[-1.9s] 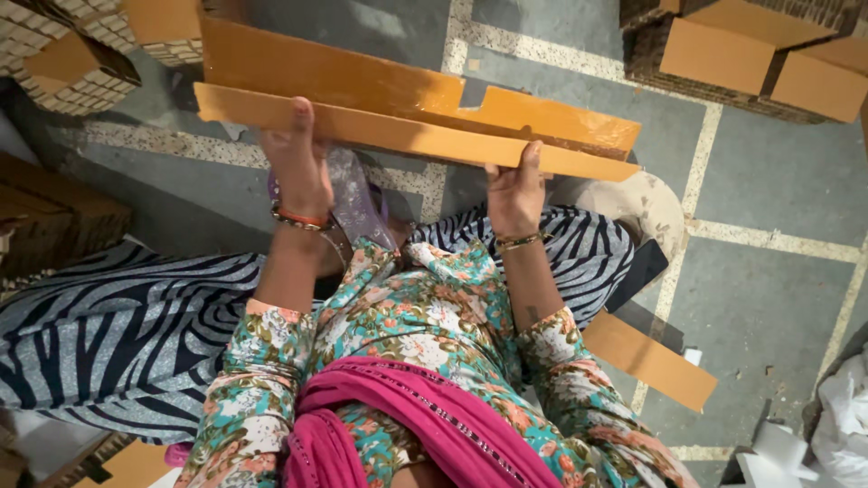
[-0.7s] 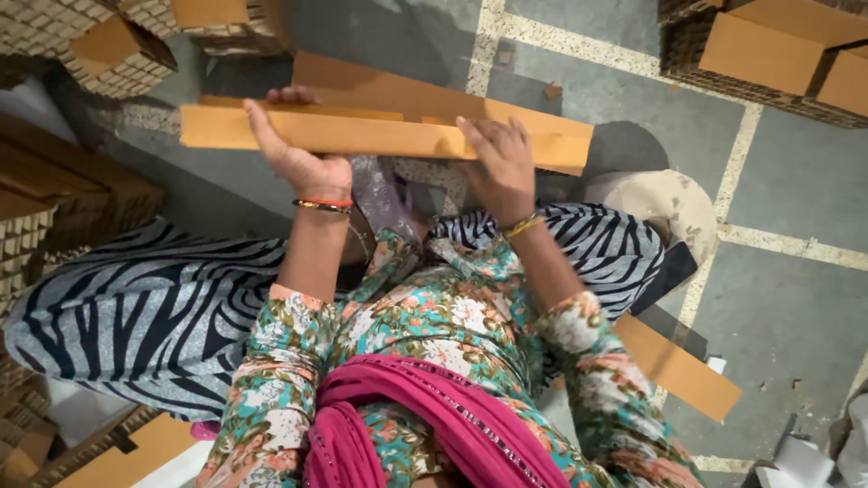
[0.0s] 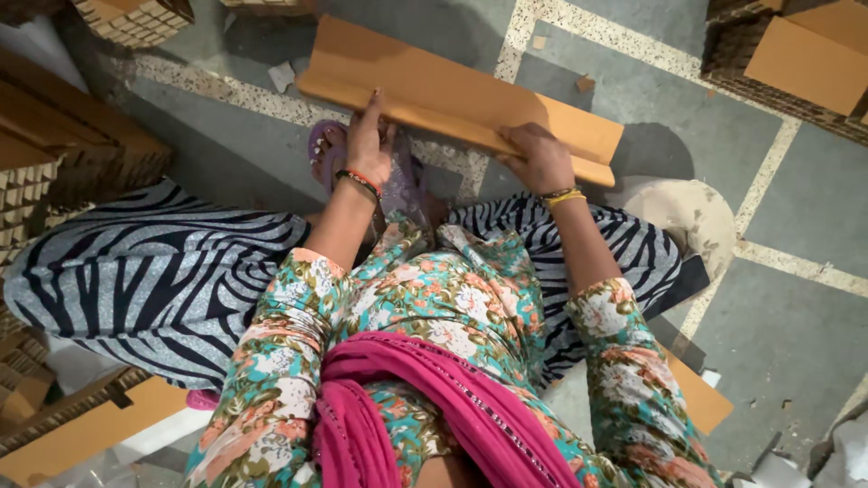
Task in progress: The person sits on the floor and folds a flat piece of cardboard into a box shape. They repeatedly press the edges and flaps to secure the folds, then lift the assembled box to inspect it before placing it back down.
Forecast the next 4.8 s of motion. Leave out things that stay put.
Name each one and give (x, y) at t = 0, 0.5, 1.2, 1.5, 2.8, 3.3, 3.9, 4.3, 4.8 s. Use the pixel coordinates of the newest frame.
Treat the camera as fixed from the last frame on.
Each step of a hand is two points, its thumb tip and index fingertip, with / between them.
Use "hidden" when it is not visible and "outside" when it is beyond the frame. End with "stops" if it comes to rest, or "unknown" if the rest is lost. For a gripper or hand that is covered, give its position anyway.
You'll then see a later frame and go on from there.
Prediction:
long orange cardboard box: (458, 103) (462, 100) (471, 100) (472, 93) (479, 93) (456, 96) (454, 99) (460, 98) (447, 81)
left hand: (375, 94)/(376, 92) (388, 91)/(392, 94) (456, 149)/(463, 87) (446, 138)/(481, 60) (461, 130)/(484, 57) (381, 110)/(384, 41) (336, 100)/(352, 19) (345, 102)/(357, 19) (291, 62)/(286, 42)
right hand: (499, 159)/(502, 129) (500, 157)/(504, 134) (503, 157)/(506, 130) (502, 153)/(505, 129) (485, 134)/(526, 76) (519, 162)/(543, 88) (532, 172)/(573, 94) (545, 144)/(572, 98) (587, 147)/(598, 142)

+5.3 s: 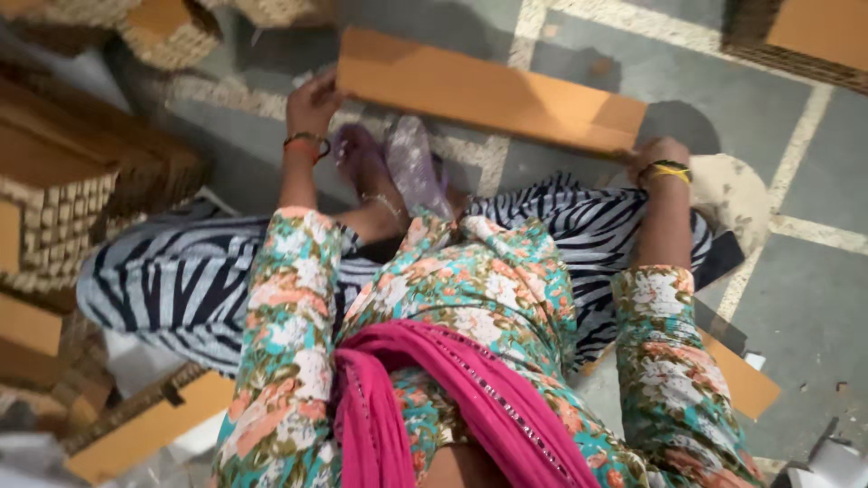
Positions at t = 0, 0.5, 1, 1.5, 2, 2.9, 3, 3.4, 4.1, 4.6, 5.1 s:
right hand: (619, 156)/(642, 161) (613, 156)/(634, 152) (609, 153)/(640, 152) (605, 157)/(638, 155) (608, 157)/(667, 128) (614, 156)/(649, 98) (613, 155)/(650, 98) (615, 154)/(653, 94) (619, 154)/(655, 93) (615, 154)/(652, 91) (619, 152)/(653, 87)

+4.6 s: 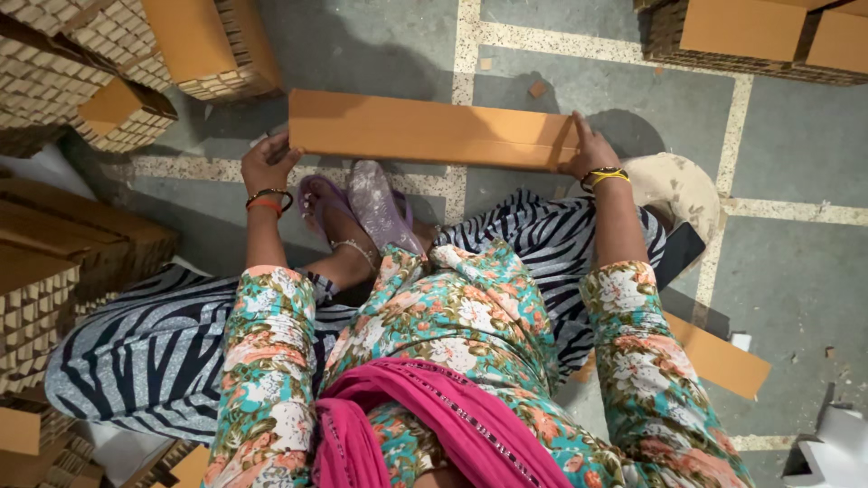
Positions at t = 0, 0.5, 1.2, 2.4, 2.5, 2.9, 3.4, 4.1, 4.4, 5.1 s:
left hand: (299, 150)/(289, 133) (297, 149)/(287, 130) (371, 166)/(358, 96) (438, 150)/(427, 99) (437, 147)/(426, 95) (441, 152)/(427, 91) (331, 98)/(313, 77) (320, 91)/(314, 87) (314, 101)/(301, 87) (434, 103)/(428, 95)
right hand: (558, 172)/(578, 111) (560, 170)/(577, 108) (499, 181)/(517, 111) (430, 141)/(444, 96) (429, 141)/(439, 101) (432, 127)/(441, 92) (499, 123)/(505, 94) (560, 111)/(564, 118) (537, 116)/(543, 110) (439, 97)/(447, 98)

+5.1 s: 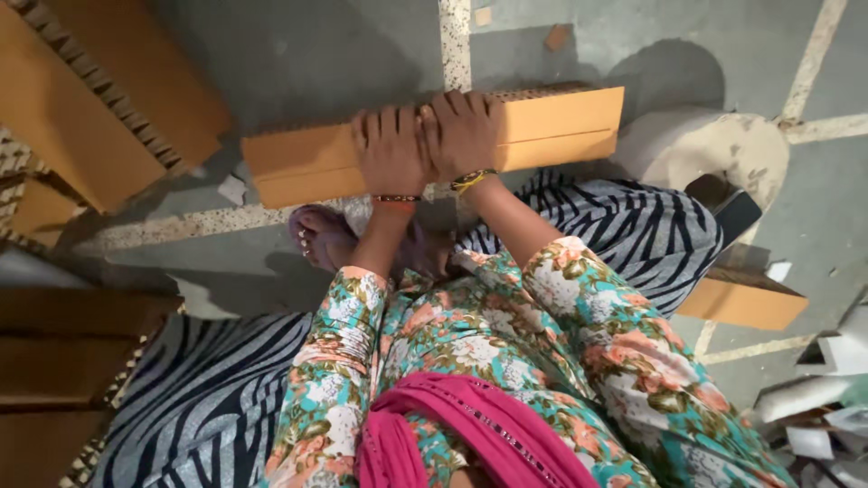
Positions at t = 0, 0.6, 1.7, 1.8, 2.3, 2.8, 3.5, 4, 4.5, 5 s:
long orange cardboard box: (434, 145) (417, 156) (415, 157) (415, 156) (423, 139) (433, 156) (426, 145) (429, 145) (418, 139) (421, 130)
left hand: (421, 123)/(411, 112) (327, 142)/(309, 128) (364, 141)/(344, 138) (410, 138)/(382, 126) (418, 126)/(405, 104) (416, 144)/(403, 128) (285, 135)/(274, 129) (286, 135)/(271, 124) (408, 118)/(384, 97) (408, 109)/(398, 94)
right hand: (426, 114)/(436, 110) (497, 129)/(499, 108) (482, 135)/(484, 114) (438, 136)/(447, 120) (421, 112)/(436, 105) (431, 126)/(441, 120) (579, 84)/(579, 88) (586, 88)/(590, 92) (417, 112)/(424, 101) (409, 104)/(419, 95)

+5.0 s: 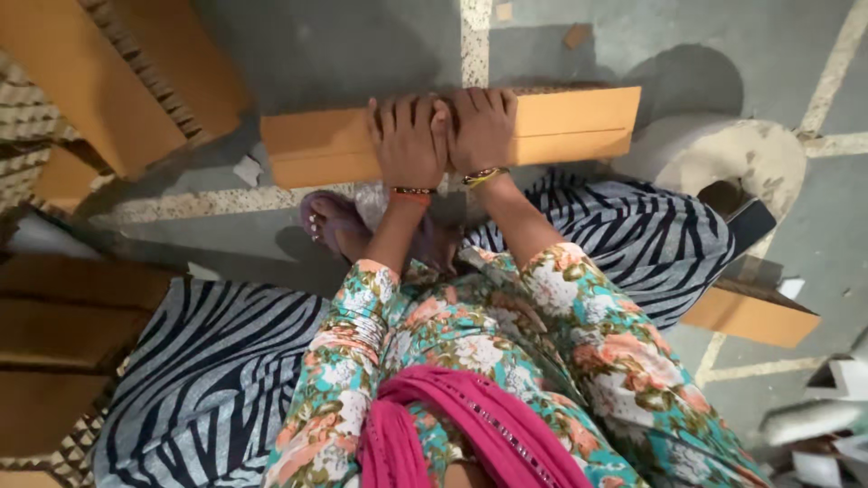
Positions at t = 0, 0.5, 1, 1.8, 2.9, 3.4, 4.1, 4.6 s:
left hand: (441, 114)/(431, 98) (337, 136)/(317, 113) (299, 110)/(294, 116) (420, 123)/(388, 98) (353, 106)/(340, 100) (306, 101)/(300, 108) (323, 106)/(313, 103) (421, 115)/(404, 107)
right hand: (441, 109)/(451, 101) (531, 116)/(532, 96) (590, 97)/(596, 99) (451, 115)/(464, 94) (503, 113)/(509, 91) (607, 75)/(608, 85) (529, 93)/(534, 90) (428, 99)/(435, 101)

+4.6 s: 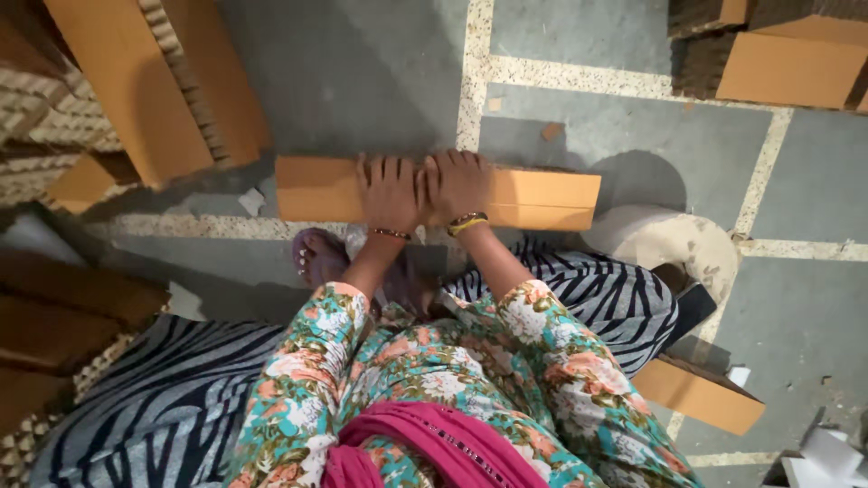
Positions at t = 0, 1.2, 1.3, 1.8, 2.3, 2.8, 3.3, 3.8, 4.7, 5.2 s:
long orange cardboard box: (437, 192) (427, 194) (428, 193) (419, 204) (420, 175) (426, 175) (408, 197) (408, 187) (436, 189) (434, 184)
left hand: (422, 174)/(408, 166) (303, 161)/(303, 158) (304, 157)/(304, 156) (305, 171)/(294, 169) (412, 154)/(404, 144) (418, 156)/(410, 147) (297, 167)/(290, 160) (295, 156)/(293, 152) (429, 164)/(425, 156) (431, 164)/(426, 157)
right hand: (430, 161)/(435, 164) (572, 163)/(576, 175) (573, 162)/(576, 173) (538, 180)/(546, 177) (416, 152)/(428, 149) (421, 151)/(430, 148) (507, 203)/(509, 174) (516, 185)/(527, 171) (435, 163)/(441, 156) (432, 163)/(436, 158)

